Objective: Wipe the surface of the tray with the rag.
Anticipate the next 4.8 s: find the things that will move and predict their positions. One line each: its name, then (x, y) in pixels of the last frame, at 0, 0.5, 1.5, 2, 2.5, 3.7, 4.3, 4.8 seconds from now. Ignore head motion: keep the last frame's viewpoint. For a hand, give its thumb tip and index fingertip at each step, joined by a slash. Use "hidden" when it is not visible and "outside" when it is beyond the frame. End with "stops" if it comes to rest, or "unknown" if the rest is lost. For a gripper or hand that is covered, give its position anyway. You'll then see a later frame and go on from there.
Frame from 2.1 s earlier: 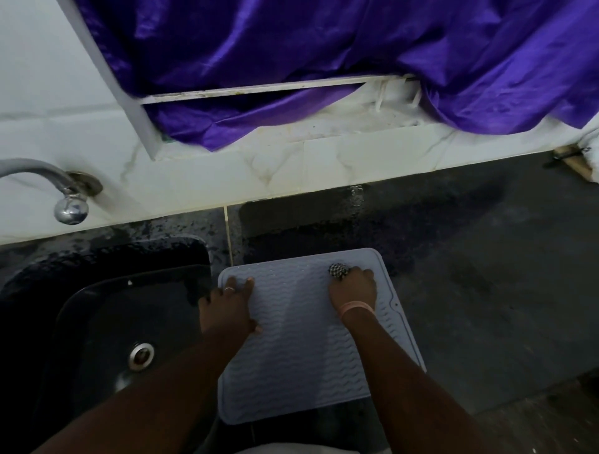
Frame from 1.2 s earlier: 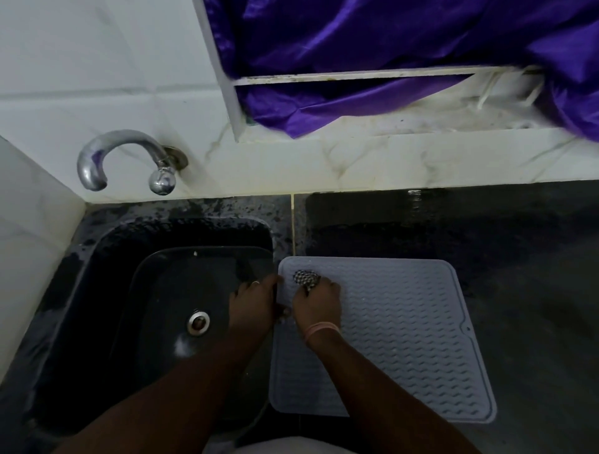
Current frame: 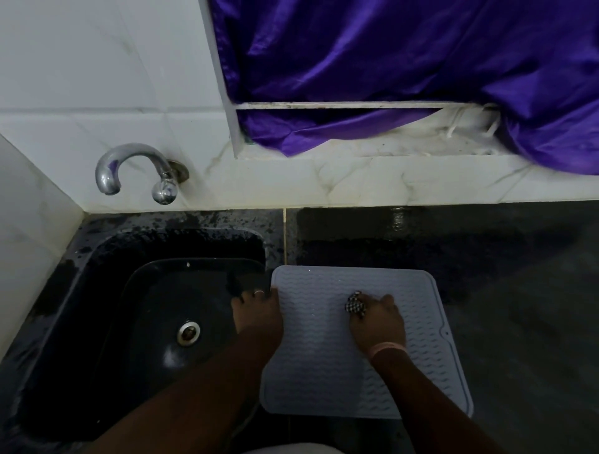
black-and-white checkered rag: (356, 304) (332, 306) (375, 301) (414, 301) (356, 306) (344, 305) (345, 302) (268, 303)
left hand: (277, 310)/(273, 284) (301, 329)/(297, 303) (300, 317)/(297, 306) (300, 323)/(301, 297) (299, 329)/(302, 293) (298, 335)/(301, 294) (279, 329)/(273, 284) (269, 322)/(268, 301)
right hand: (357, 312)/(359, 304) (333, 313)/(337, 303) (375, 308)/(379, 304) (414, 308)/(419, 310) (357, 318)/(360, 305) (346, 310)/(353, 308) (348, 307)/(353, 306) (267, 301)/(277, 304)

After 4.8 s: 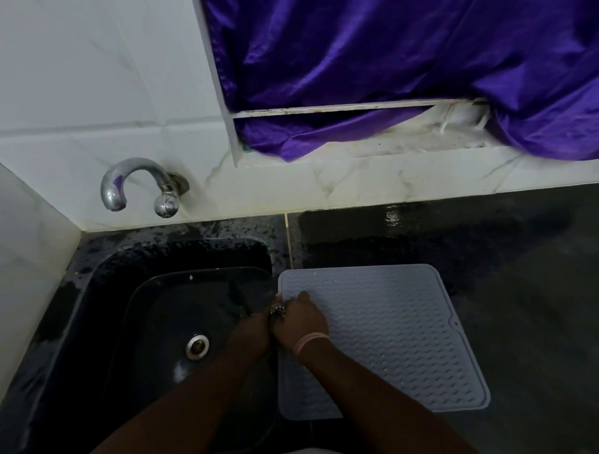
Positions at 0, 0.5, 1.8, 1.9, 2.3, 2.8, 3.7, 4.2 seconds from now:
black-and-white checkered rag: (279, 310) (292, 318) (428, 307) (408, 307) (412, 310) (434, 312) (285, 322) (340, 323)
left hand: (281, 329)/(278, 308) (280, 321)/(277, 287) (296, 323)/(300, 292) (297, 326)/(301, 292) (298, 328)/(302, 292) (295, 339)/(301, 292) (284, 325)/(285, 293) (294, 339)/(279, 292)
right hand: (278, 307)/(288, 310) (289, 333)/(296, 317) (429, 314)/(431, 309) (414, 312)/(422, 311) (416, 315)/(416, 309) (431, 320)/(435, 318) (284, 329)/(280, 329) (342, 328)/(338, 314)

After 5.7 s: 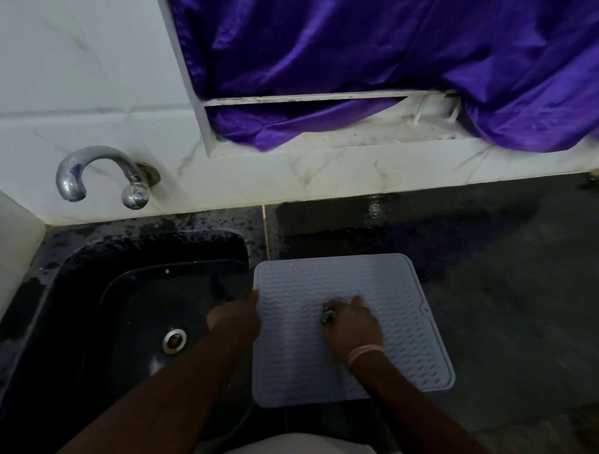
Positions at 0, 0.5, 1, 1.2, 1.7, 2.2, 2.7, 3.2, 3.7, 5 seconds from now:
black-and-white checkered rag: (328, 315) (296, 314) (355, 313) (399, 306) (306, 316) (408, 301) (273, 321) (312, 313) (391, 303) (334, 311)
left hand: (254, 317)/(257, 279) (271, 321)/(255, 282) (271, 322)/(255, 281) (270, 322)/(255, 282) (272, 322)/(256, 280) (272, 322)/(256, 281) (264, 320)/(255, 280) (256, 316)/(254, 279) (256, 322)/(251, 282) (277, 356)/(267, 351)
right hand: (330, 318)/(329, 308) (301, 319)/(308, 315) (355, 316)/(358, 309) (400, 311)/(401, 307) (314, 319)/(320, 317) (409, 307)/(412, 306) (274, 319)/(281, 316) (314, 318)/(315, 306) (391, 308)/(399, 303) (330, 313)/(329, 297)

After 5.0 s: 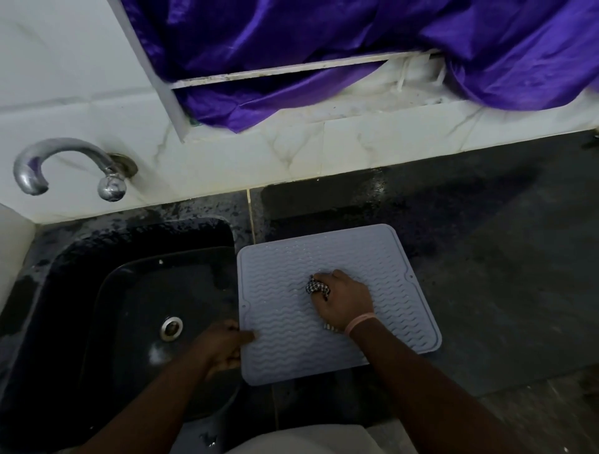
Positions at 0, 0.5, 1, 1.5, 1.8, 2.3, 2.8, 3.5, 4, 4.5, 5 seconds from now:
black-and-white checkered rag: (319, 289) (332, 298) (387, 317) (409, 296) (389, 296) (276, 300) (264, 311) (290, 304) (309, 301) (293, 304) (376, 282)
gray ribbed silicone tray: (331, 301) (331, 302) (330, 303) (345, 302) stops
left hand: (262, 336)/(254, 332) (254, 329)/(254, 331) (256, 339)/(254, 335) (271, 343)/(269, 342) (266, 340)/(257, 348) (271, 343)/(261, 288) (265, 324)/(259, 285) (272, 338)/(259, 285) (274, 340)/(259, 284) (271, 331)/(264, 285) (267, 337)/(263, 294)
right hand: (314, 292)/(314, 277) (327, 297)/(329, 290) (394, 285)/(394, 293) (420, 269)/(420, 280) (394, 280)/(407, 276) (276, 312)/(279, 292) (265, 321)/(261, 311) (289, 319)/(294, 308) (314, 311)/(315, 296) (297, 319)/(306, 314) (381, 289)/(385, 282)

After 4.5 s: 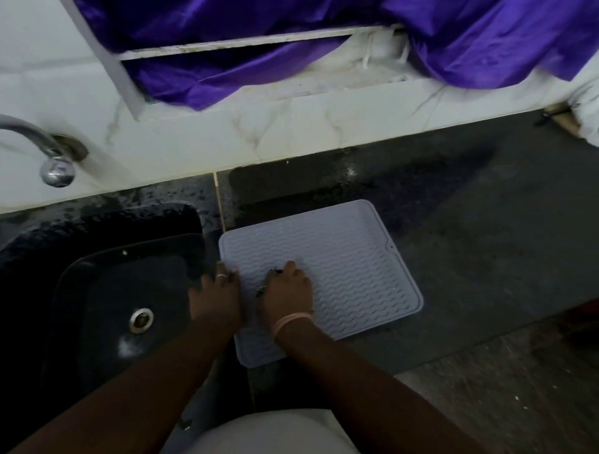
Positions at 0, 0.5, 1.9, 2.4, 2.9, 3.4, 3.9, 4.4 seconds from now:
black-and-white checkered rag: (266, 286) (347, 259) (235, 292) (285, 275) (237, 297) (307, 276) (281, 284) (330, 266)
left hand: (245, 314)/(235, 269) (241, 320)/(235, 278) (235, 297)/(234, 265) (245, 316)/(227, 261) (232, 289)/(222, 257) (241, 314)/(229, 264) (242, 314)/(234, 267) (244, 317)/(236, 268)
right hand: (271, 300)/(279, 295) (352, 265)/(355, 260) (240, 294)/(243, 284) (292, 288)/(296, 276) (241, 302)/(249, 299) (309, 284)/(312, 268) (287, 290)/(286, 275) (334, 269)/(337, 266)

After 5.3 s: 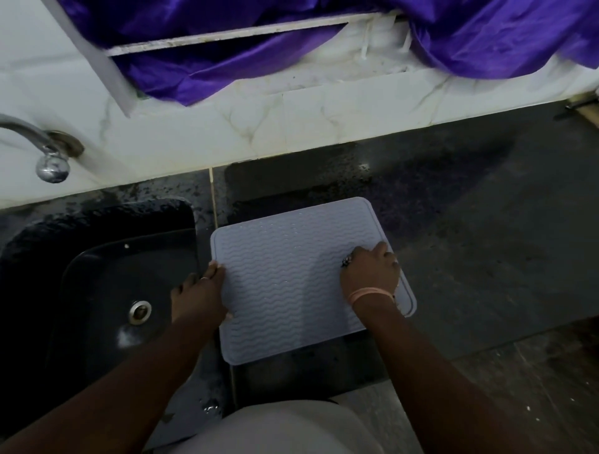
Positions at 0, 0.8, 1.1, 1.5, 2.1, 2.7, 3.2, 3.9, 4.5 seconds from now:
black-and-white checkered rag: (348, 260) (242, 295) (313, 274) (262, 292) (339, 263) (381, 256) (334, 270) (217, 302) (281, 290)
left hand: (229, 313)/(221, 264) (224, 302)/(216, 264) (225, 307)/(214, 263) (227, 296)/(226, 258) (228, 294)/(227, 259) (229, 293)/(229, 258) (227, 312)/(227, 260) (216, 303)/(213, 265) (227, 310)/(213, 264)
right hand: (355, 267)/(360, 268) (240, 298)/(246, 294) (315, 280)/(317, 269) (267, 298)/(272, 286) (345, 263)/(350, 264) (384, 259)/(385, 253) (339, 275)/(346, 270) (218, 321)/(225, 305) (286, 300)/(284, 280)

